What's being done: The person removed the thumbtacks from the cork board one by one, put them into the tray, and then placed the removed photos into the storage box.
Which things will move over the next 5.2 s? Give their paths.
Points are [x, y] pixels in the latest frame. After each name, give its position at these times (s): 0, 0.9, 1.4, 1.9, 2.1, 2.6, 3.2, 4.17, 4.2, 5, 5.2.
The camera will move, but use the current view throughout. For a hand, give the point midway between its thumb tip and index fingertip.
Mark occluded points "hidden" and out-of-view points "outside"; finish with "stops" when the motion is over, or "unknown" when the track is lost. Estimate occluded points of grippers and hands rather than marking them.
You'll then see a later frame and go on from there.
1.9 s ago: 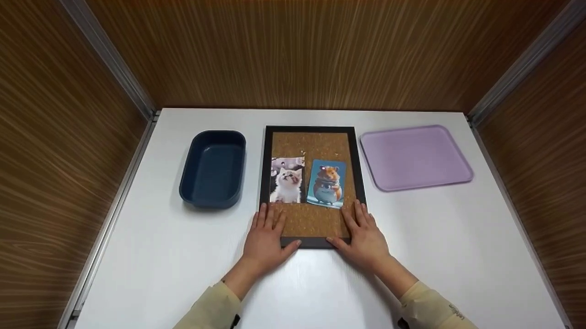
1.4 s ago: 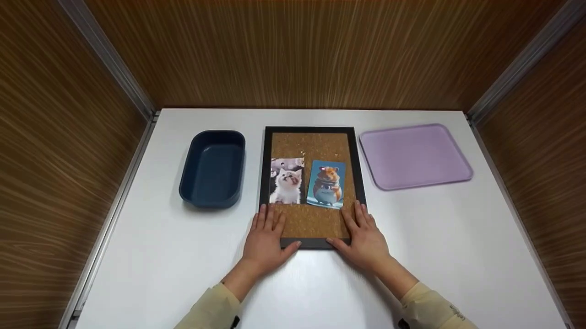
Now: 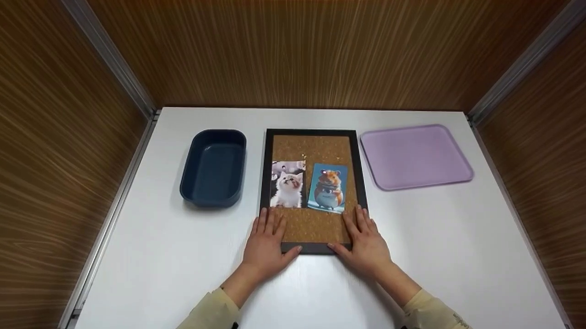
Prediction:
left hand: [296, 230] [303, 223] [316, 214] [327, 207] [330, 207] stops

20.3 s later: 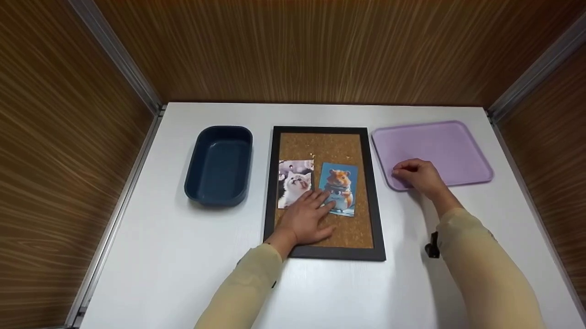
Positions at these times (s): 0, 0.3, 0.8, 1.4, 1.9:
right hand: [399, 168] [399, 168] [404, 162] [389, 155] [377, 155]

